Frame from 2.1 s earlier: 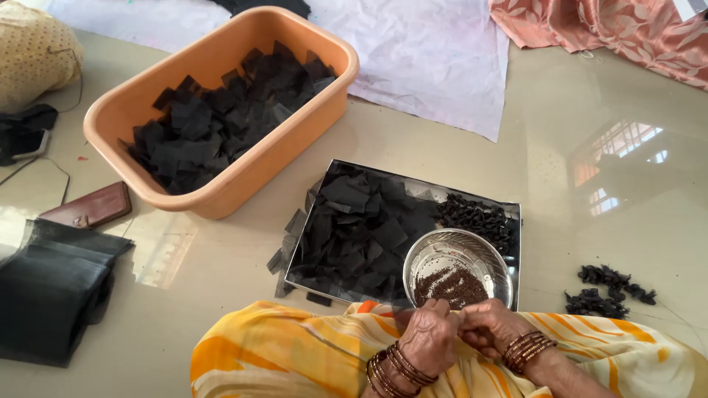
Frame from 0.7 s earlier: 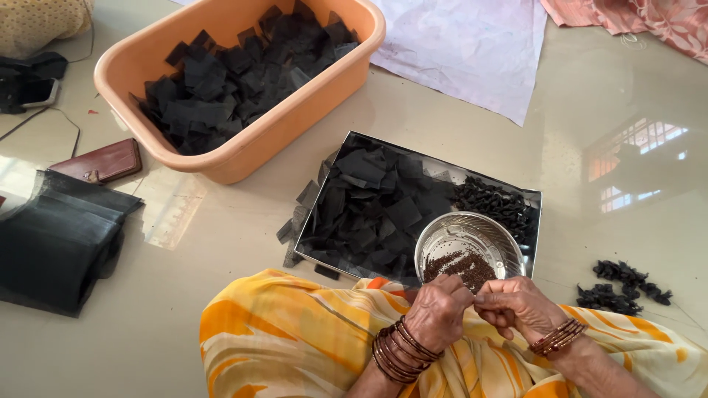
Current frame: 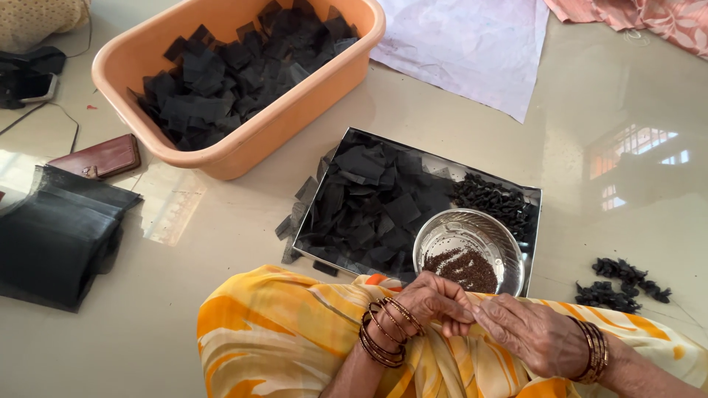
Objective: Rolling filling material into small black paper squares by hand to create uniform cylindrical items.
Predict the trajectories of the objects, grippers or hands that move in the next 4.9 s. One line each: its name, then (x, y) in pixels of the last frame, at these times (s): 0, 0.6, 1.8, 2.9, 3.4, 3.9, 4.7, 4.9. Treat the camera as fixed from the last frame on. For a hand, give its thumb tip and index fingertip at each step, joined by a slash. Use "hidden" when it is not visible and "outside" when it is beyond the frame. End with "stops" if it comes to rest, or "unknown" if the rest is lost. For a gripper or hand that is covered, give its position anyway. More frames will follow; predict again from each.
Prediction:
small black rolled wrapper: (473, 313) (468, 295) (452, 293) (460, 289) (489, 197) hidden hidden hidden
left hand: (467, 312)/(467, 316) (455, 298)/(459, 300) (447, 292)/(452, 292) (451, 282)/(458, 283) (385, 242)/(378, 238) (390, 241)/(388, 237) (370, 260)/(365, 260) (369, 258)/(369, 263)
right hand: (503, 338)/(478, 307) (473, 298)/(476, 310) (454, 293)/(461, 303) (466, 282)/(467, 295) (497, 195)/(505, 204) (498, 200)/(501, 199) (486, 327)/(486, 323) (483, 325)/(484, 324)

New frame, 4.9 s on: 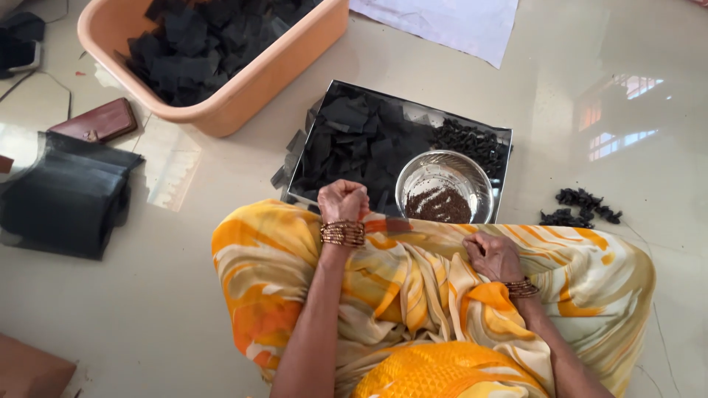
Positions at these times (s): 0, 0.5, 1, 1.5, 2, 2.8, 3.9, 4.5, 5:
small black square wrapper: hidden hidden hidden hidden hidden hidden hidden (406, 186) (424, 185)
left hand: (363, 186)/(363, 190) (364, 202)/(363, 200) (385, 231)/(383, 220) (392, 239)/(394, 235) (406, 240)/(396, 237) (385, 219)/(380, 223) (375, 155)/(378, 148) (395, 172)/(391, 161) (395, 167)/(401, 176)
right hand: (467, 243)/(467, 242) (468, 246)/(471, 242) (451, 250)/(457, 244) (450, 249)/(454, 245) (442, 249)/(450, 249) (436, 274)/(445, 279) (434, 267)/(433, 264) (438, 200)/(434, 204) (442, 178)/(441, 187)

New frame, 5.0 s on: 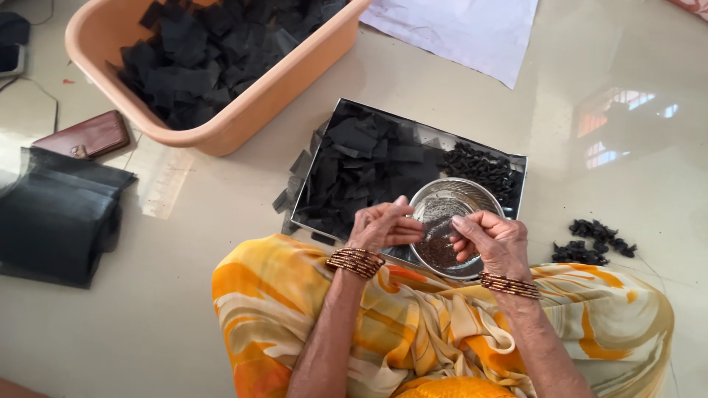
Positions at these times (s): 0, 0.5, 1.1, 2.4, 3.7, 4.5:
left hand: (404, 202)/(411, 211) (429, 213)/(426, 219) (430, 205)/(426, 209) (440, 226)/(445, 229) (434, 225)/(440, 223) (434, 223)/(435, 223)
right hand: (457, 220)/(455, 228) (461, 228)/(466, 228) (443, 266)/(436, 257) (447, 223)/(443, 222) (464, 225)/(462, 225) (459, 218)/(451, 227)

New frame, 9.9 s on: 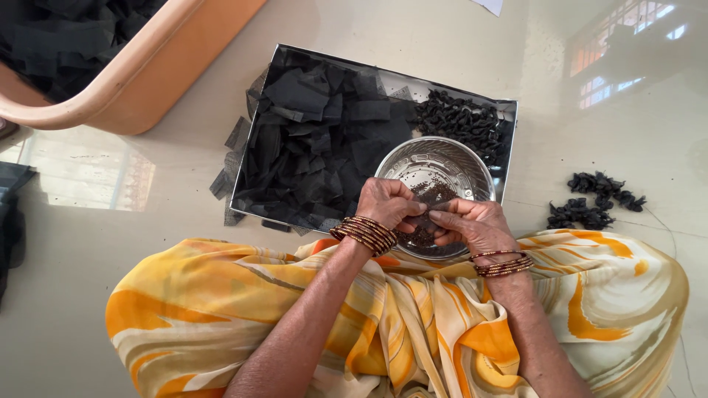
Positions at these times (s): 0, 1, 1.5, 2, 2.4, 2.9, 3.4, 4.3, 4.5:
left hand: (421, 205)/(414, 207) (415, 199)/(421, 200) (416, 200)/(424, 198) (408, 205)/(423, 193) (417, 219)/(429, 196) (416, 212)/(417, 210) (417, 215)/(420, 216) (420, 210)/(422, 205) (417, 210)/(419, 203)
right hand: (435, 213)/(434, 215) (446, 212)/(441, 204) (446, 212)/(442, 204) (449, 217)/(438, 200) (443, 210)/(438, 203) (429, 220)/(425, 211) (439, 218)/(433, 209) (435, 218)/(429, 198) (436, 218)/(429, 206)

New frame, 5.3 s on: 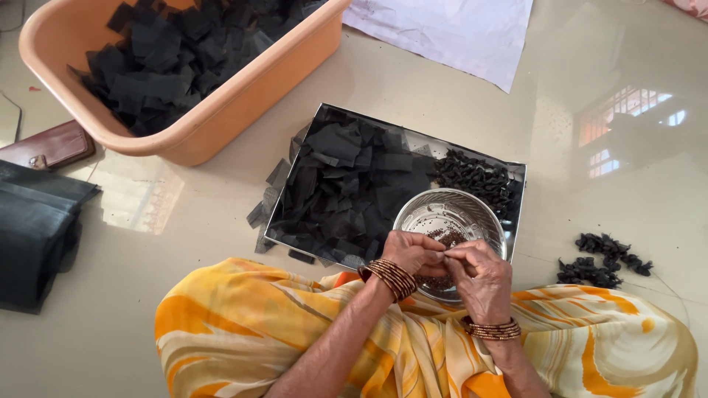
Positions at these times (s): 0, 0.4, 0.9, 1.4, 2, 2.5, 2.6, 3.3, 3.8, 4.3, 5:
small black square wrapper: (445, 254) (448, 258) (449, 265) (451, 267) (460, 279) (465, 283) (466, 279) (458, 274) (464, 297) (477, 290) (469, 299)
left hand: (439, 253)/(442, 250) (443, 257)/(446, 253) (442, 257)/(442, 258) (450, 262)/(447, 262) (458, 274)/(452, 271) (457, 278)/(456, 275) (457, 280)/(460, 276) (454, 270)/(448, 271) (457, 288)/(455, 283) (468, 295)/(471, 287) (459, 297)/(453, 298)
right hand: (448, 257)/(448, 251) (451, 260)/(450, 252) (450, 264)/(448, 255) (455, 270)/(448, 258) (468, 272)/(470, 277) (488, 310)/(464, 272) (488, 306)/(468, 275) (474, 299)/(460, 261) (479, 314)/(470, 291) (484, 288)/(488, 301) (497, 314)/(480, 284)

